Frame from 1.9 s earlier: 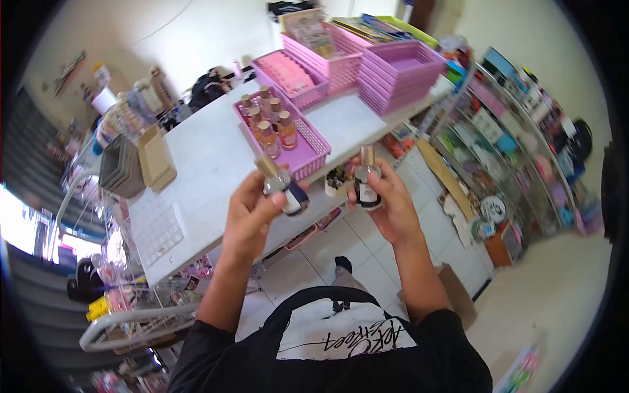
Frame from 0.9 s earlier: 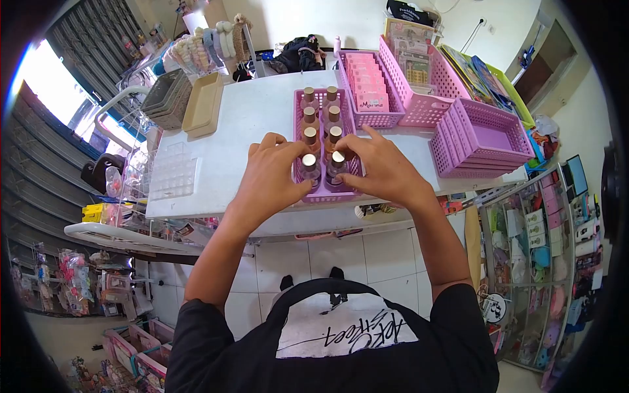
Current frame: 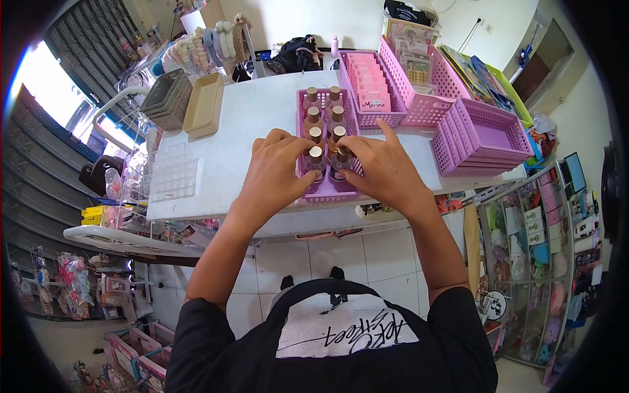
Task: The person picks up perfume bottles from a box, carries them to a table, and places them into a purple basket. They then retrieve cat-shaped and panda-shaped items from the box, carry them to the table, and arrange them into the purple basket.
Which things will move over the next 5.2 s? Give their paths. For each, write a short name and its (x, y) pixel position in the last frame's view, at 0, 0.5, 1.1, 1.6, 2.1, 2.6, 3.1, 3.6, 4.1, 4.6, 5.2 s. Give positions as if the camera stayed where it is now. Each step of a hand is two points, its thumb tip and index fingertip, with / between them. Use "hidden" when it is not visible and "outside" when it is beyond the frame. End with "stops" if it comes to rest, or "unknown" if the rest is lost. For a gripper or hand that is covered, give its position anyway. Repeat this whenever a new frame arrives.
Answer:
perfume bottle with pale pink label: hidden hidden hidden hidden hidden hidden (122, 241) (116, 241) (109, 236) (68, 231) (104, 301)
perfume bottle with yellow and red label: hidden hidden hidden hidden hidden hidden hidden hidden (140, 211) (94, 252) (171, 323)
left hand: (314, 175)/(313, 147) (263, 283)/(270, 278) (218, 351)/(225, 352) (182, 334)/(189, 337) (107, 223)/(109, 222) (152, 217)/(149, 204) (118, 242)/(124, 239) (111, 243)/(118, 241) (104, 234)/(110, 235) (65, 231)/(71, 231) (94, 298)/(113, 304)
right hand: (348, 172)/(345, 146) (315, 282)/(299, 270) (268, 289)/(271, 285) (167, 299)/(171, 296) (124, 271)/(129, 269) (116, 265)/(121, 264) (130, 213)/(135, 210) (149, 217)/(153, 213) (139, 210)/(144, 208) (93, 255)/(96, 243) (165, 330)/(174, 317)

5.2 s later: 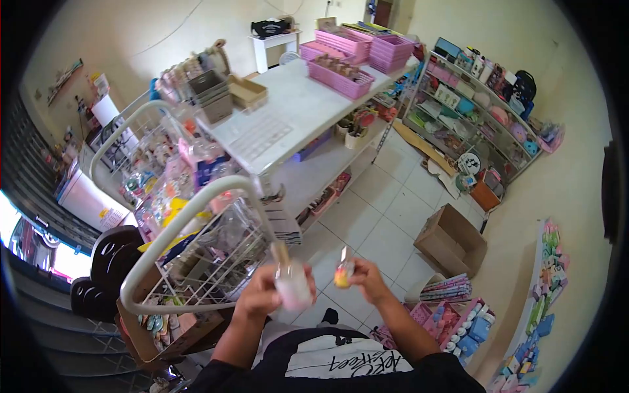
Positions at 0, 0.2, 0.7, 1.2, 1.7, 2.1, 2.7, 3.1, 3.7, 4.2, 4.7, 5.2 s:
perfume bottle with navy label: hidden hidden (346, 77) (346, 77) (346, 77) (346, 77) (346, 77) (341, 73) (315, 59) stops
perfume bottle with black-and-white label: hidden hidden (351, 77) (351, 77) (351, 77) (351, 77) (351, 77) (347, 72) (322, 57) stops
perfume bottle with pale pink label: (290, 281) (354, 201) (378, 115) (354, 66) (358, 68) (357, 75) (360, 74) (350, 80) (322, 64) stops
perfume bottle with yellow and red label: (344, 271) (402, 207) (404, 118) (376, 61) (368, 63) (367, 69) (367, 71) (358, 76) (331, 60) stops
purple perfume basket: (340, 78) (340, 78) (340, 78) (340, 78) (340, 78) (340, 78) (340, 78) (335, 75) (312, 63) stops
purple plastic basket: (393, 44) (393, 44) (393, 44) (393, 44) (393, 44) (393, 44) (393, 44) (393, 44) (393, 44) (394, 42) (396, 39) (388, 24)
left hand: (269, 302)/(304, 269) (353, 213)/(357, 198) (377, 112)/(381, 110) (358, 64)/(350, 64) (363, 73)/(353, 64) (361, 80)/(351, 72) (365, 78)/(350, 70) (358, 88)/(329, 68) (334, 73)/(311, 53) (333, 71)/(312, 51) (335, 62)/(317, 50) (393, 63)/(358, 38)
right hand: (347, 282)/(338, 265) (407, 216)/(394, 200) (413, 121)/(399, 111) (381, 63)/(373, 56) (373, 68)/(363, 58) (372, 74)/(363, 64) (374, 73)/(367, 64) (369, 80)/(361, 70) (388, 70)/(382, 61) (398, 48)/(398, 42) (398, 41)/(397, 40) (402, 45)/(400, 38)

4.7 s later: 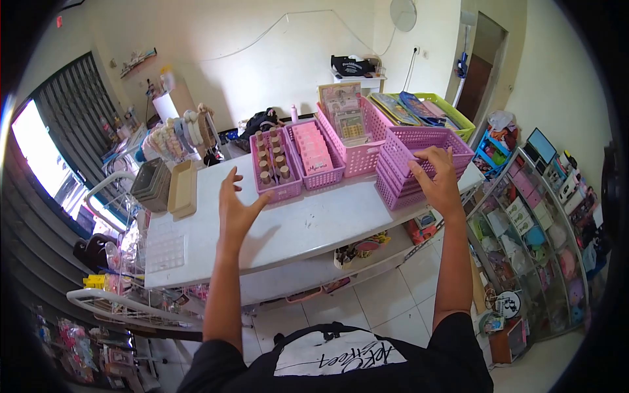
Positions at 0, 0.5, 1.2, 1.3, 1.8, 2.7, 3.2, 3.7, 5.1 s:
purple plastic basket: (429, 149) (354, 140) (271, 228) stops
pink animal-shaped pack: hidden hidden hidden hidden hidden hidden hidden (105, 283) (105, 344)
left hand: (265, 193)/(239, 169) (315, 248)/(236, 191) (248, 264)/(213, 217) (242, 265)/(202, 221) (237, 389)/(242, 386) (106, 340)/(105, 338) (106, 290)/(104, 282) (102, 280)/(105, 280) (103, 347)/(108, 349)
right hand: (414, 164)/(417, 159) (323, 230)/(316, 213) (309, 245)/(306, 220) (306, 245)/(307, 217) (221, 359)/(221, 352) (133, 351)/(134, 346) (110, 329)/(113, 322) (106, 312)/(110, 310) (151, 361)/(154, 360)

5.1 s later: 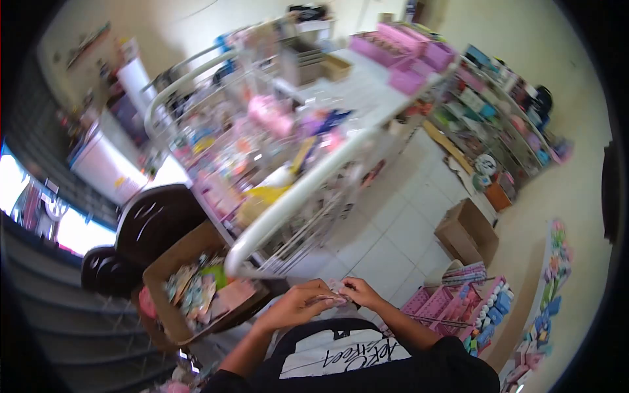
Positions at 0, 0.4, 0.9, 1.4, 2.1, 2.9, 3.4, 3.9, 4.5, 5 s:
pink animal-shaped pack: (326, 298) (426, 226) (439, 129) (415, 52) (398, 62) stops
pink animal-shaped pack: (340, 291) (447, 226) (468, 122) (430, 52) (403, 61) stops
left hand: (331, 307)/(337, 301) (432, 217)/(431, 213) (442, 116)/(440, 115) (415, 46)/(412, 43) (399, 55)/(393, 54) (399, 55)/(393, 54) (397, 55)/(392, 55) (398, 53)/(390, 46) (394, 254)/(389, 258) (388, 302)/(384, 305)
right hand: (340, 292)/(338, 290) (454, 230)/(455, 225) (477, 122)/(474, 120) (438, 51)/(435, 49) (411, 57)/(406, 53) (414, 53)/(408, 50) (411, 53)/(407, 52) (417, 55)/(409, 43) (413, 187)/(411, 191) (376, 231)/(372, 231)

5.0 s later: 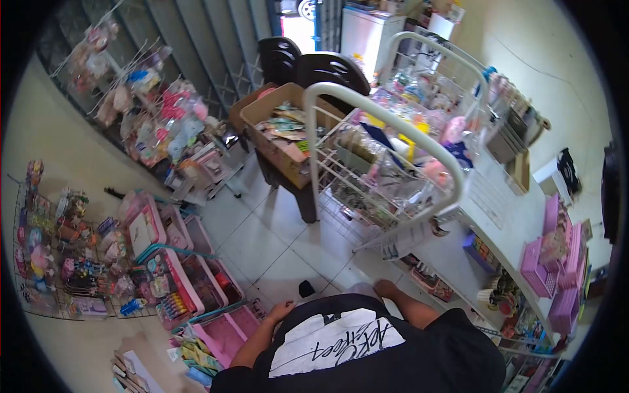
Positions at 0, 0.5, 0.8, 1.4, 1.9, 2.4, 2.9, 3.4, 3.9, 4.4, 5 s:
pink cat-shaped pack: hidden hidden hidden (293, 130) (277, 118) (275, 108) (265, 104) (266, 95) (268, 131) (362, 301) (508, 292)
pink animal-shaped pack: hidden hidden hidden hidden hidden hidden (289, 142) (287, 141) (314, 219) (354, 338) (514, 339)
left hand: (294, 304)/(291, 303) (246, 300)/(247, 301) (231, 189)/(231, 191) (278, 134)/(283, 128) (272, 111)/(273, 110) (274, 106)/(276, 111) (263, 103)/(266, 104) (264, 94)/(268, 95) (257, 113)/(270, 123) (351, 300)/(361, 304) (513, 295)/(523, 289)
right hand: (372, 290)/(373, 288) (271, 221)/(271, 220) (254, 168)/(255, 166) (277, 131)/(280, 133) (273, 131)/(273, 135) (279, 129)/(279, 134) (288, 135)/(301, 140) (293, 127)/(295, 131) (270, 175)/(275, 169) (354, 342)/(359, 341) (521, 352)/(524, 348)

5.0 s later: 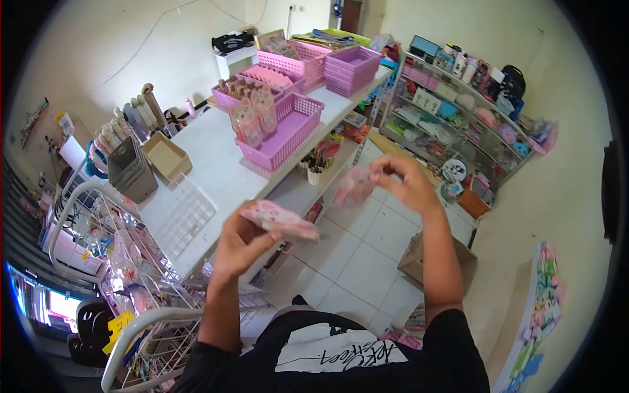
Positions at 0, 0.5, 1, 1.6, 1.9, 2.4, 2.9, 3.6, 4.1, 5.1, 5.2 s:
pink cat-shaped pack: (280, 221) (278, 88) (276, 99) (274, 105) (272, 105) (273, 106) (271, 112) (270, 112) (270, 112) hidden hidden
pink animal-shaped pack: (355, 186) (309, 71) (289, 80) (281, 96) (283, 95) hidden hidden (279, 93) (279, 93) hidden hidden
left hand: (276, 232)/(273, 209) (279, 74)/(272, 72) (278, 87)/(270, 84) (271, 94)/(269, 84) (272, 93)/(268, 80) (262, 88)/(258, 70) (233, 86)/(228, 92) (315, 218)/(315, 220) (335, 360)/(341, 362) outside outside
right hand: (375, 180)/(371, 173) (322, 53)/(314, 50) (296, 60)/(287, 58) (288, 78)/(279, 77) (292, 78)/(280, 71) (281, 93)/(269, 76) (275, 96)/(263, 85) (337, 187)/(325, 193) (324, 299)/(321, 295) outside outside

